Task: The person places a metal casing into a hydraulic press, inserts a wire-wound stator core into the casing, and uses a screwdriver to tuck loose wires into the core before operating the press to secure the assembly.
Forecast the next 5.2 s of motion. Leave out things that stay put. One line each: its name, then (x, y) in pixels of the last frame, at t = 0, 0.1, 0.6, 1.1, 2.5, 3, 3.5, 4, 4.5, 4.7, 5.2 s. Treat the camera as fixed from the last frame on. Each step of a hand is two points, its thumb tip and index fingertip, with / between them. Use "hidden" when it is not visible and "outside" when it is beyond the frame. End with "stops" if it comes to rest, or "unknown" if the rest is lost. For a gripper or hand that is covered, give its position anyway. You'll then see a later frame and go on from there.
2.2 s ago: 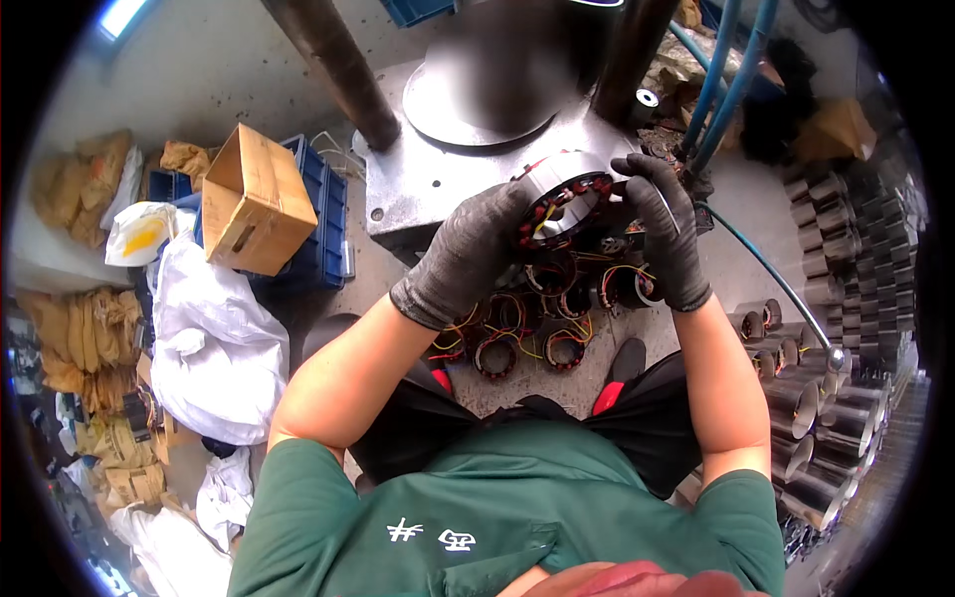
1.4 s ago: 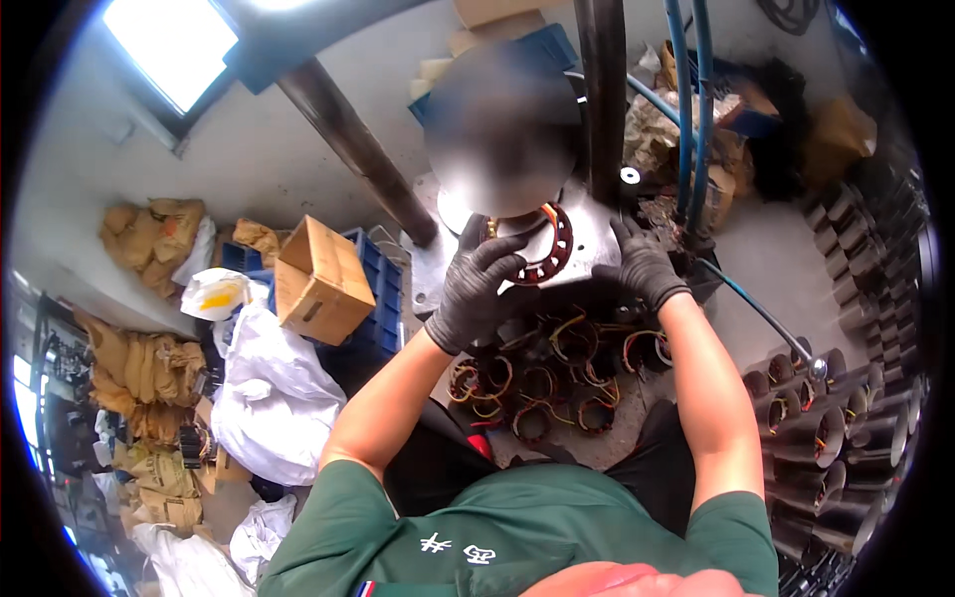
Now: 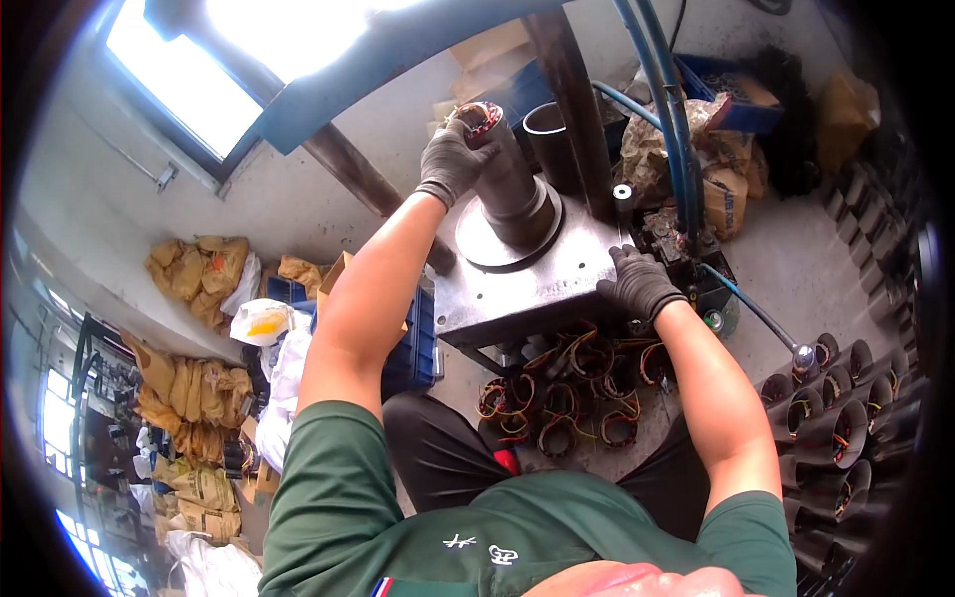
shiny steel cylindrical casing: hidden hidden hidden (464, 492) (350, 259) (411, 110) (454, 92) stops
blue press lever with metal knob: (757, 309) (757, 309) (757, 309) (757, 309) (735, 235) (735, 237) (751, 244) (750, 246) (754, 276) (738, 297) (734, 324)
left hand: (495, 145)/(473, 123) (489, 147)/(471, 124) (413, 320)/(407, 297) (454, 495)/(444, 489) (314, 299)/(317, 300) (373, 117)/(372, 126) (421, 58)/(414, 73) (429, 65)/(416, 80) (435, 74)/(407, 66) (453, 123)/(422, 117) (528, 241)/(502, 208)
right hand: (603, 285)/(616, 253) (603, 285)/(616, 253) (623, 307)/(628, 274) (672, 325)/(650, 301) (784, 162)/(808, 154) (781, 166)/(783, 154) (783, 158)/(782, 151) (781, 163)/(780, 151) (772, 232)/(770, 206) (763, 324)/(755, 295) (751, 409)/(764, 407)

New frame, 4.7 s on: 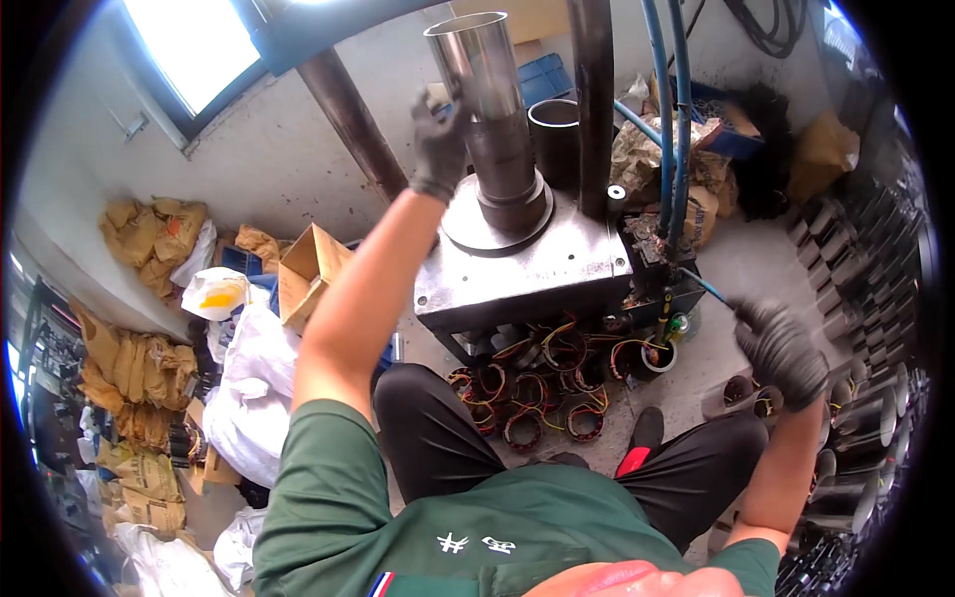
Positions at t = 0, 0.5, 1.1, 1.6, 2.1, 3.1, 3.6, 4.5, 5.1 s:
blue press lever with metal knob: (724, 298) (711, 324) (713, 320) (712, 315) (713, 314) (724, 242) (712, 319) (709, 310) (712, 321)
left hand: (469, 101)/(433, 91) (519, 230)/(496, 193) (526, 230)/(505, 196) (527, 229)/(511, 202) (526, 231)/(513, 205) (529, 232)/(518, 214) (523, 234)/(516, 220) stops
right hand: (748, 322)/(741, 297) (732, 399)/(743, 397) (746, 390)/(753, 395) (747, 389)/(753, 388) (755, 391)/(748, 387) (785, 155)/(782, 131) (744, 405)/(739, 397) (753, 382)/(744, 363) (742, 405)/(744, 403)

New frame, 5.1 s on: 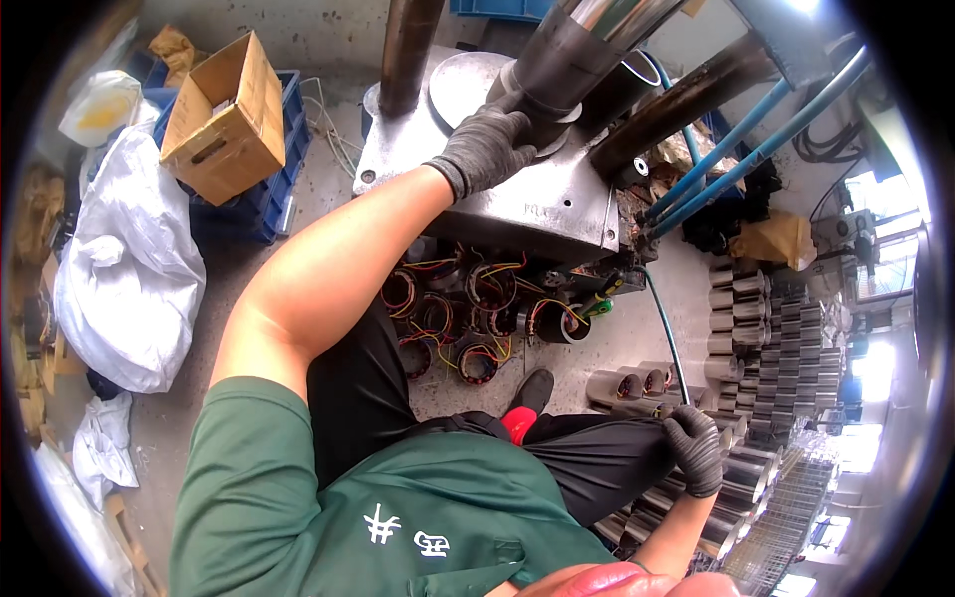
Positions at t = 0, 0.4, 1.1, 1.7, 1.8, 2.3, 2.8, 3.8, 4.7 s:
blue press lever with metal knob: (670, 337) (671, 337) (676, 335) (678, 336) (679, 331) (677, 328) (680, 334) (679, 326) (722, 300)
left hand: (529, 151)/(524, 129) (531, 151)/(525, 129) (531, 149)/(524, 129) (529, 147)/(524, 126) (530, 146)/(525, 126) (528, 148)/(524, 128) (530, 148)/(524, 127) (529, 149)/(524, 128) (490, 119)/(480, 100)
right hand: (667, 424)/(668, 422) (669, 421)/(669, 415) (682, 418)/(675, 403) (688, 412)/(679, 397) (691, 409)/(682, 395) (692, 408)/(685, 392) (688, 412)/(678, 399) (700, 404)/(692, 391) (799, 300)/(799, 283)

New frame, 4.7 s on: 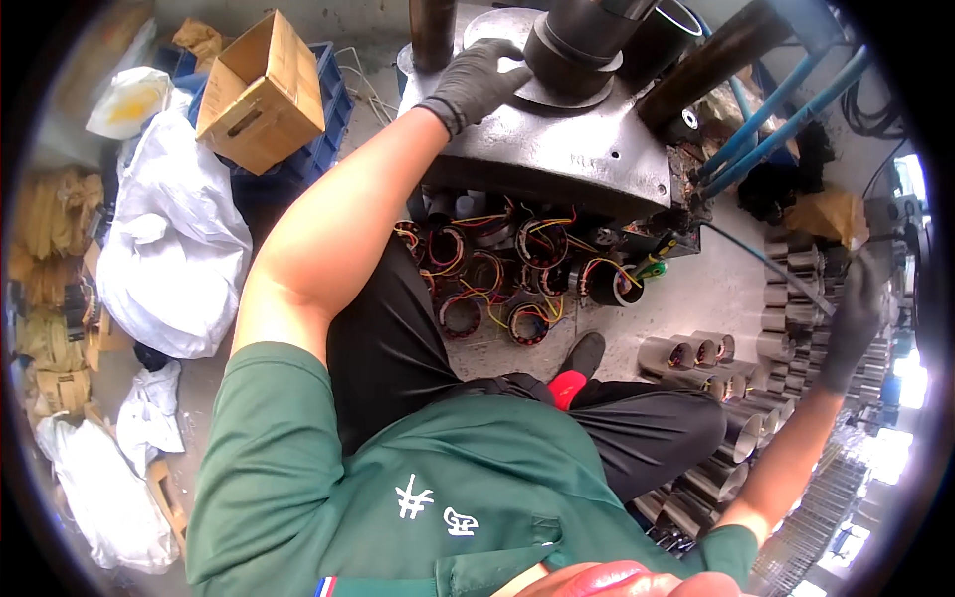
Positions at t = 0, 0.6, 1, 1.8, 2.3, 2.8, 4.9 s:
shiny steel cylindrical casing: (624, 4) (624, 4) (624, 4) (624, 4) (624, 4) (624, 4) (601, 223)
dark steel press sleeve: (591, 25) (591, 25) (591, 25) hidden hidden hidden (566, 130)
blue press lever with metal knob: (776, 267) (779, 231) (779, 230) (785, 235) (781, 238) (748, 287) (758, 311)
left hand: (528, 71)/(516, 53) (494, 126)/(485, 93) (521, 159)/(522, 121) (554, 191)/(565, 147) (590, 239)/(620, 195) (638, 204)/(645, 161) (620, 105)/(612, 97)
right hand: (853, 276)/(853, 256) (854, 184)/(855, 177) (847, 185)/(852, 177) (848, 184)/(853, 181) (848, 196)/(851, 195) (780, 339)/(791, 328) (621, 223)/(610, 217)

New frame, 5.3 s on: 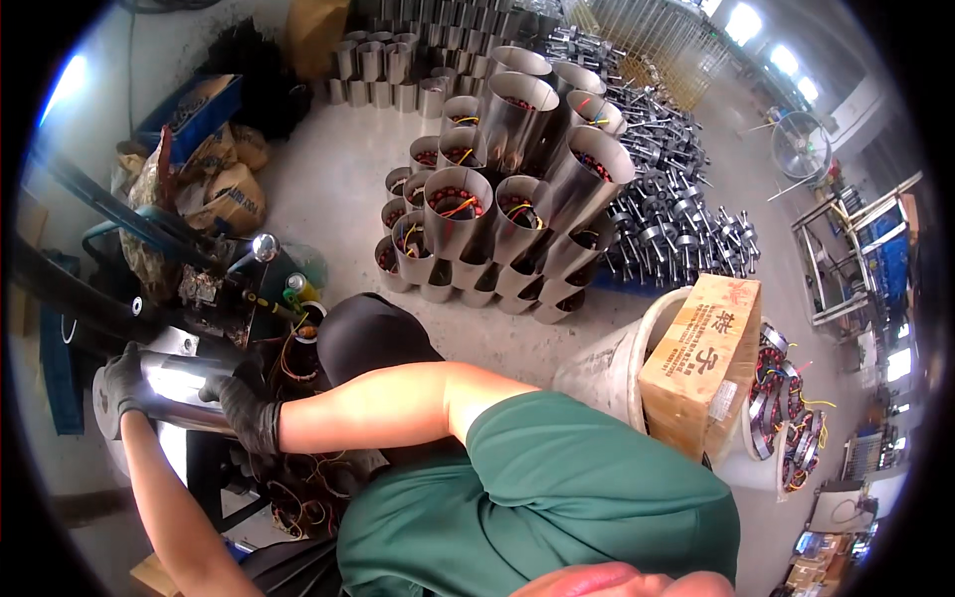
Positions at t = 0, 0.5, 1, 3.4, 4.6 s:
shiny steel cylindrical casing: (218, 398) (232, 411) (284, 406) hidden hidden
dark steel press sleeve: (169, 387) (183, 374) (185, 367) (174, 353) (94, 403)
left hand: (130, 345)/(124, 362) (138, 339)/(131, 365) (122, 351)/(122, 359) (147, 396)/(163, 381) unknown
right hand: (199, 389)/(204, 400) (238, 390)/(220, 402) (311, 358)/(292, 367) (163, 415)/(157, 411) unknown

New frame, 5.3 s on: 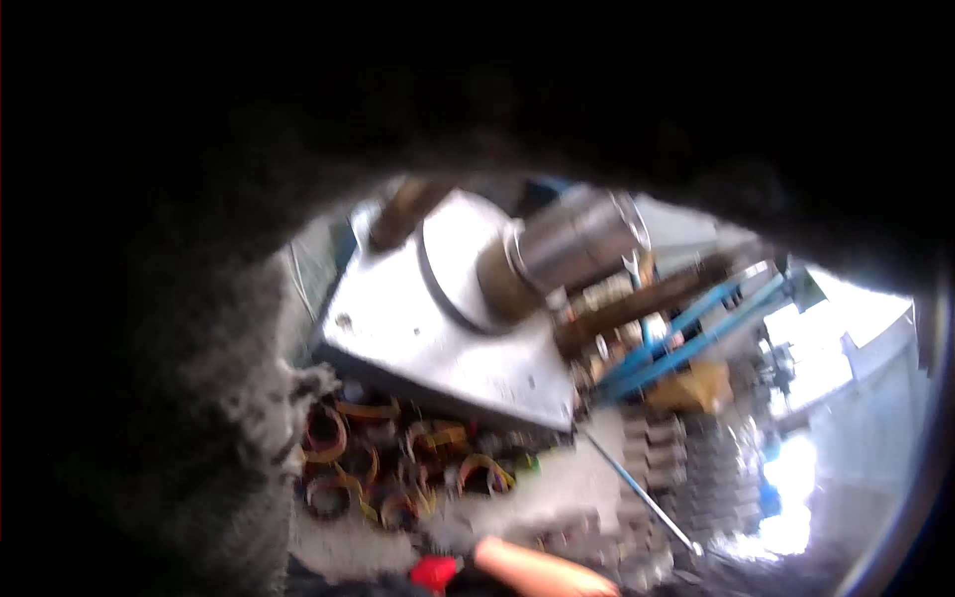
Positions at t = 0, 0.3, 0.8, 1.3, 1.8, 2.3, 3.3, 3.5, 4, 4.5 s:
wire-wound stator core: hidden (342, 412) (294, 396) (427, 447) (555, 474) (663, 450) (660, 426) (658, 429) (643, 427) (624, 426)
left hand: (444, 474)/(477, 352) (463, 420)/(512, 336) (460, 358)/(503, 197) (450, 278)/(492, 137) (516, 352)/(552, 290) (578, 473)/(572, 406) (553, 429)/(567, 366) (542, 431)/(564, 364) (547, 438)/(565, 365) (554, 439)/(561, 366)
right hand: (415, 544)/(412, 531) (367, 538)/(365, 526) (264, 437)/(258, 420) (265, 459)/(259, 428) (562, 430)/(526, 420) (637, 435)/(619, 417) (611, 424)/(586, 401) (609, 425)/(581, 402) stops

